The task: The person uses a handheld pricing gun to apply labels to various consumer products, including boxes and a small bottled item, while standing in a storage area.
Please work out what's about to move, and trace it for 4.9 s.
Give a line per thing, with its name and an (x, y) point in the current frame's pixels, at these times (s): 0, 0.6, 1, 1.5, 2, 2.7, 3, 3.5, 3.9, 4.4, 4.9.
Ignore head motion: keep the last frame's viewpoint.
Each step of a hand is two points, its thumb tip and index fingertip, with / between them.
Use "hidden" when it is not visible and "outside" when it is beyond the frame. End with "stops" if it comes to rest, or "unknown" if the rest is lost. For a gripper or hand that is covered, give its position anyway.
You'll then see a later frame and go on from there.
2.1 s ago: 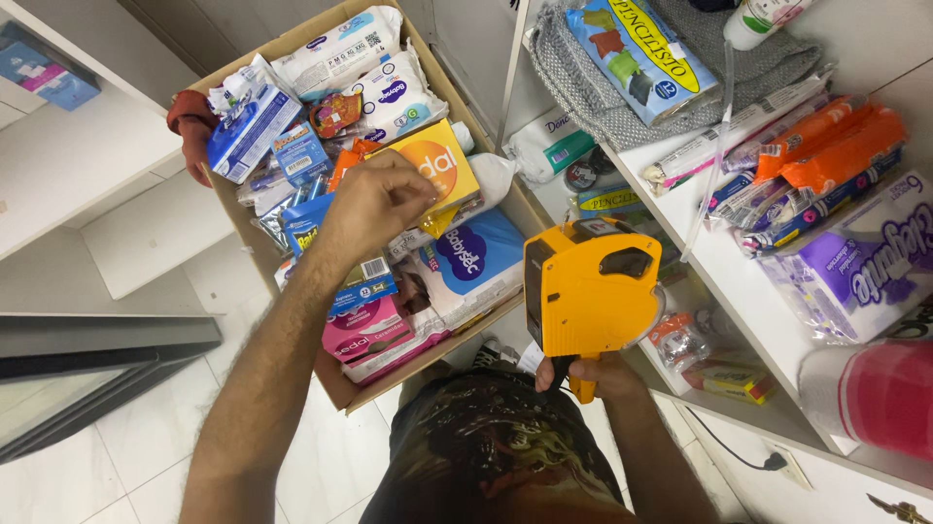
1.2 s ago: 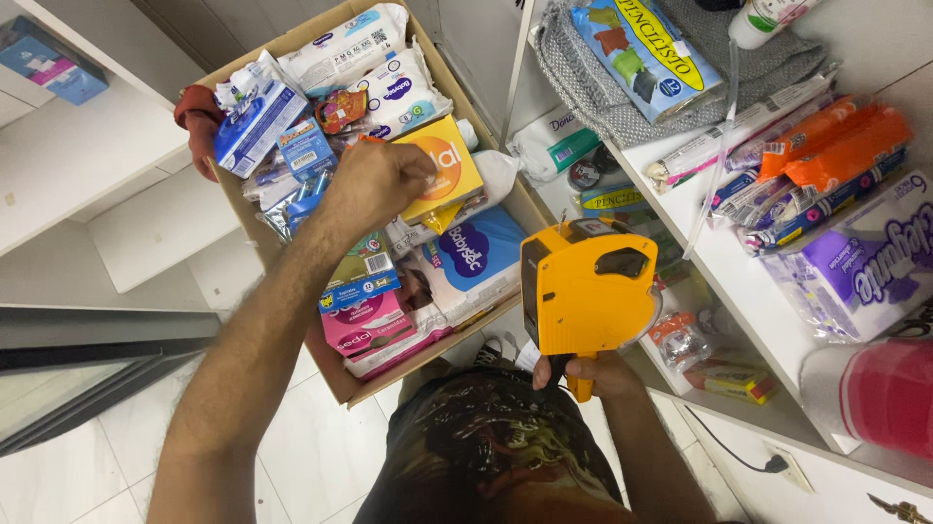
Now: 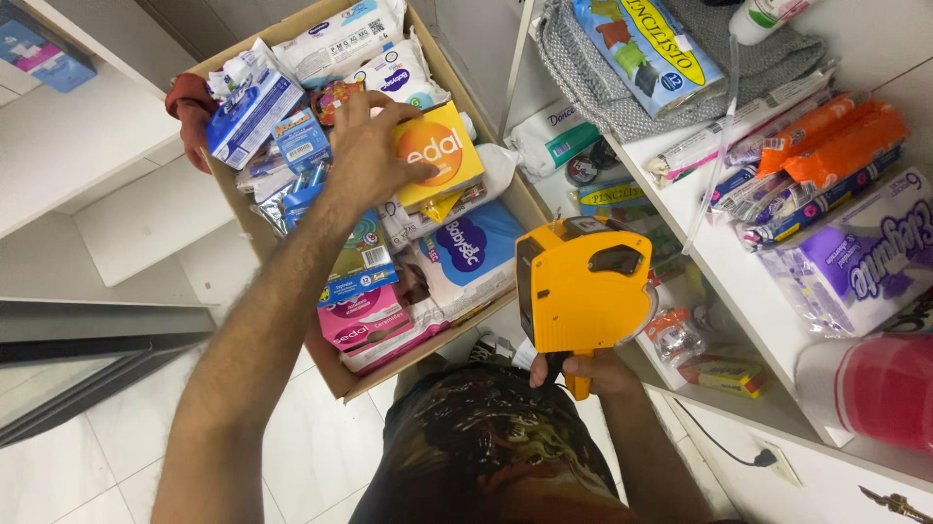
yellow pricing gun: (585, 288) (586, 282) (600, 281) (624, 283) (601, 276) (579, 281) (569, 273) (500, 271) (375, 326) (111, 450) (38, 418)
yellow Sedal box: (434, 154) (439, 159) (449, 168) (464, 244) stops
left hand: (435, 169)/(417, 112) (431, 166)/(438, 126) (450, 220)/(437, 140) (465, 274)/(455, 247) (456, 243)/(441, 219) (443, 224)/(425, 158) (445, 229)/(421, 170) (432, 295)/(403, 232) (324, 359)/(325, 305) (33, 502)/(62, 436) outside
right hand: (565, 361)/(540, 350) (565, 358)/(542, 333) (574, 356)/(548, 334) (590, 360)/(566, 332) (572, 354)/(548, 320) (539, 349)/(531, 309) (531, 342)/(519, 306) (480, 338)/(465, 338) (376, 393)/(365, 385) (135, 518)/(139, 482) (137, 441)/(141, 386)

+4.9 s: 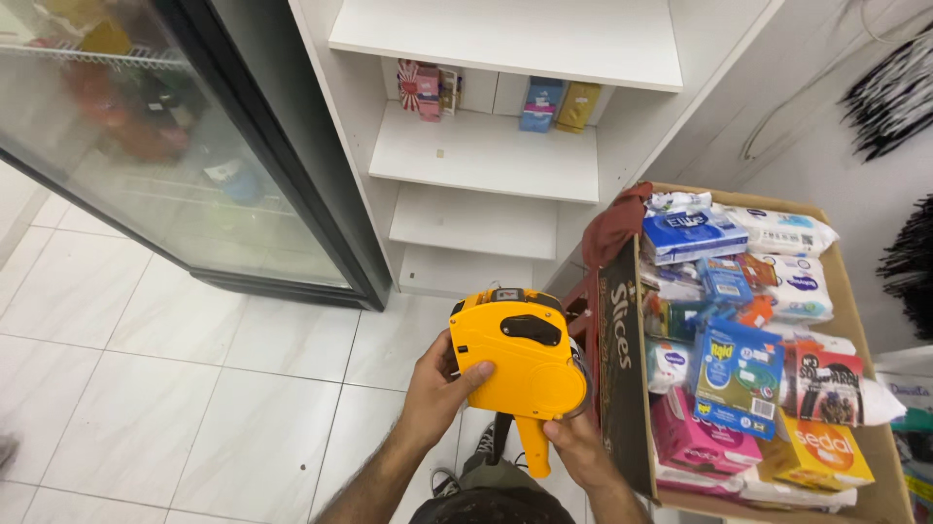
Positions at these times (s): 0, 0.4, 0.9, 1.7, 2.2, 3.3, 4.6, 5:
yellow pricing gun: (516, 357) (522, 311) (508, 281) (486, 288) (492, 295) (472, 299) (465, 292) (465, 291)
left hand: (490, 362)/(483, 326) (503, 308)/(495, 284) (481, 267)/(483, 251) (458, 272)/(475, 261) (468, 276)/(480, 276) (446, 283)/(461, 279) (439, 278)/(456, 274) (438, 276)/(456, 273)
right hand: (542, 419)/(535, 372) (545, 372)/(538, 339) (505, 363)/(497, 339) (451, 355)/(448, 335) (457, 353)/(464, 343) (443, 363)/(447, 349) (435, 360)/(439, 345) (435, 358)/(439, 342)

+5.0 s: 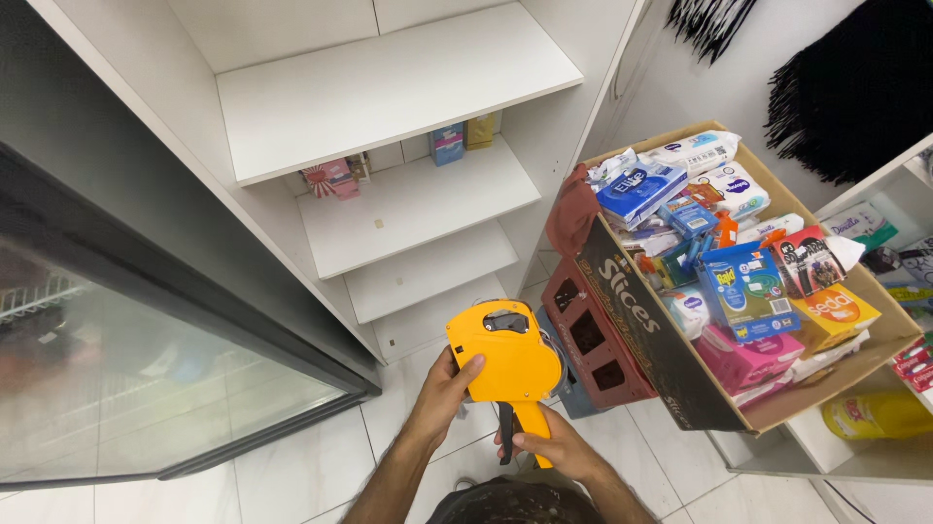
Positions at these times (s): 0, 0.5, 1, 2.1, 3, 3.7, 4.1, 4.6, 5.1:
yellow pricing gun: (503, 352) (503, 352) (507, 351) (484, 310) (540, 306) (527, 314) (539, 312) (537, 332) (558, 352)
left hand: (482, 357)/(486, 340) (481, 358)/(485, 340) (486, 355)/(489, 336) (447, 288)/(380, 260) (526, 266)/(479, 229) (526, 340)/(507, 309) (430, 323)/(433, 287) (520, 363)/(517, 336) (542, 385)/(496, 322)
right hand: (513, 431)/(498, 410) (513, 431)/(498, 412) (515, 430)/(500, 412) (490, 394)/(479, 374) (525, 386)/(519, 362) (522, 393)/(520, 384) (531, 392)/(525, 369) (527, 413)/(519, 397) (543, 430)/(543, 400)

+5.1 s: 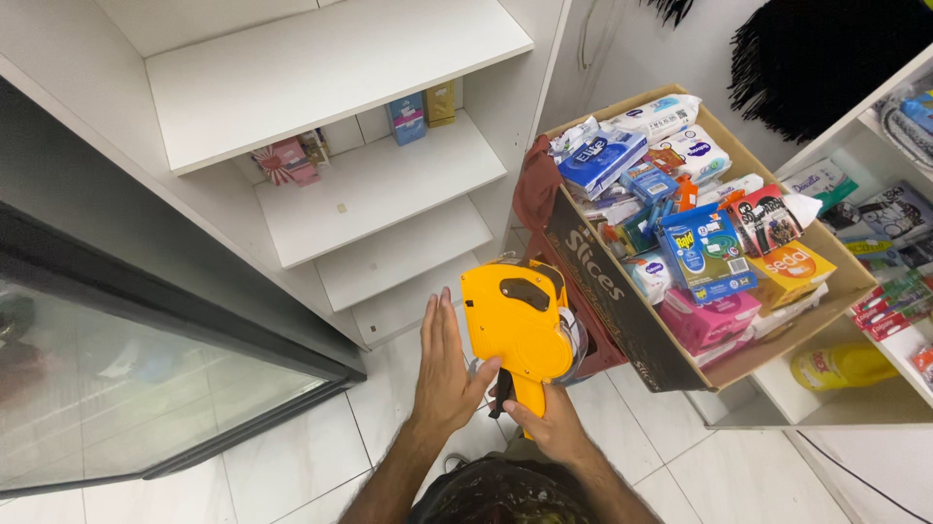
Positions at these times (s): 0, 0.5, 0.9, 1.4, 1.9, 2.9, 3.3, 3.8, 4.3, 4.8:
yellow pricing gun: (518, 322) (518, 334) (524, 341) (560, 346) (599, 311) (576, 291) (545, 332) (520, 371) (515, 383) (541, 371)
left hand: (499, 355)/(453, 296) (496, 371)/(499, 343) (500, 375)/(507, 354) (536, 369)/(545, 352) (583, 333)/(584, 320) (572, 317)/(567, 301) (520, 341)/(534, 321) (483, 380)/(509, 351) (466, 381)/(512, 351) (479, 357)/(530, 332)
right hand: (507, 400)/(508, 371) (505, 413)/(509, 395) (510, 423)/(513, 414) (539, 422)/(536, 399) (592, 385)/(583, 363) (602, 362)/(589, 342) (575, 406)/(560, 380) (547, 456)/(545, 441) (600, 465)/(548, 427) (608, 344)/(585, 314)

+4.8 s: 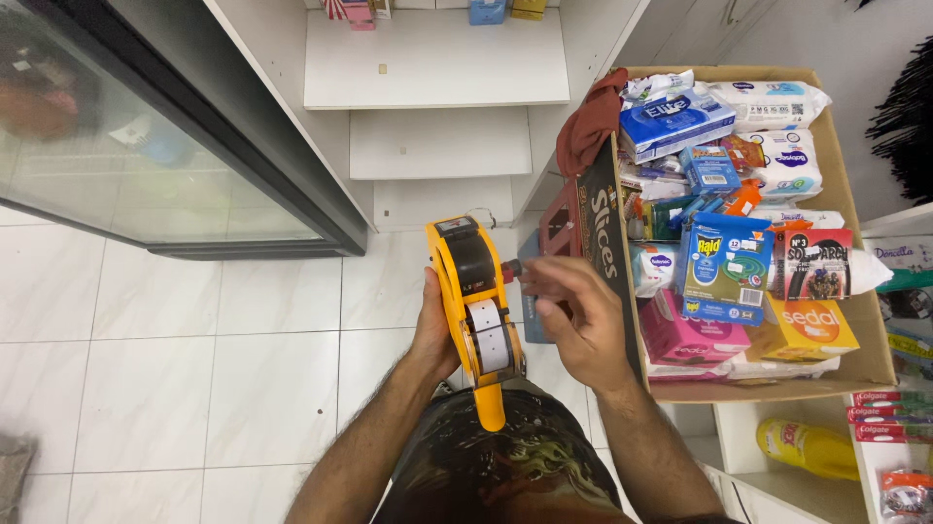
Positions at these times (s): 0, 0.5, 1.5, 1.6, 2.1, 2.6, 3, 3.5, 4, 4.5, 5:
yellow pricing gun: (474, 300) (494, 297) (498, 299) stops
left hand: (424, 261)/(492, 263) (451, 268)/(513, 281) (457, 265)/(514, 285) (458, 267)/(515, 287) (458, 261)/(517, 279) (458, 266)/(517, 279) (457, 269)/(515, 283) (464, 277)/(523, 295) stops
right hand: (543, 301)/(537, 262) (540, 275)/(527, 261) (545, 277)/(527, 257) (544, 276)/(526, 255) (549, 269)/(527, 244) (558, 267)/(527, 237) (554, 267)/(525, 238) (553, 275)/(549, 238) (542, 285)/(563, 242) (536, 282)/(535, 262) (539, 289)/(537, 265)

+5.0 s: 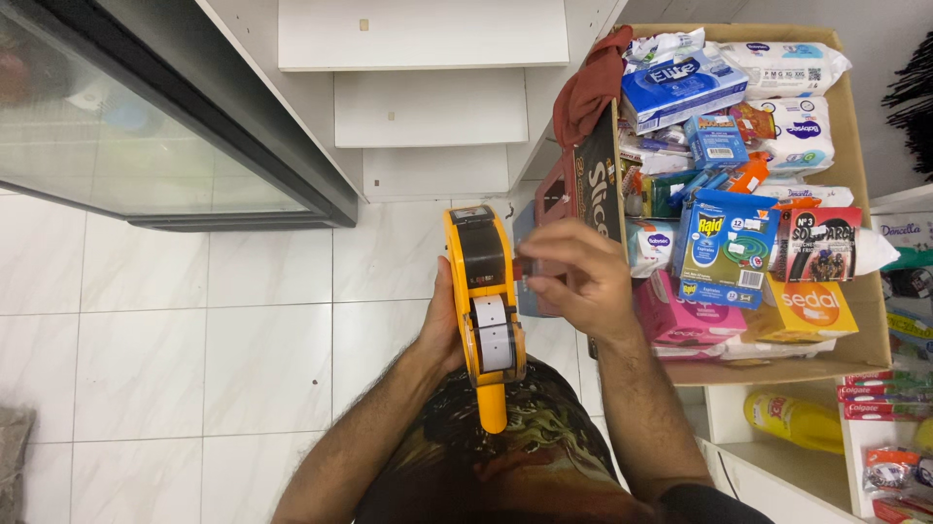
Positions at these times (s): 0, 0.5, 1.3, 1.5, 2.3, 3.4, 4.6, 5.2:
yellow pricing gun: (484, 291) (480, 279) (475, 267) (476, 269) (480, 273) stops
left hand: (442, 261)/(506, 275) (442, 252)/(503, 268) (438, 240)/(495, 258) (439, 240)/(497, 258) (445, 243)/(501, 260) (447, 249)/(501, 265) stops
right hand: (524, 276)/(522, 250) (513, 256)/(509, 239) (515, 238)/(509, 224) (512, 242)/(509, 228) (511, 251)/(509, 239) (520, 253)/(514, 240) (517, 258)/(507, 238) (517, 260)/(506, 240)

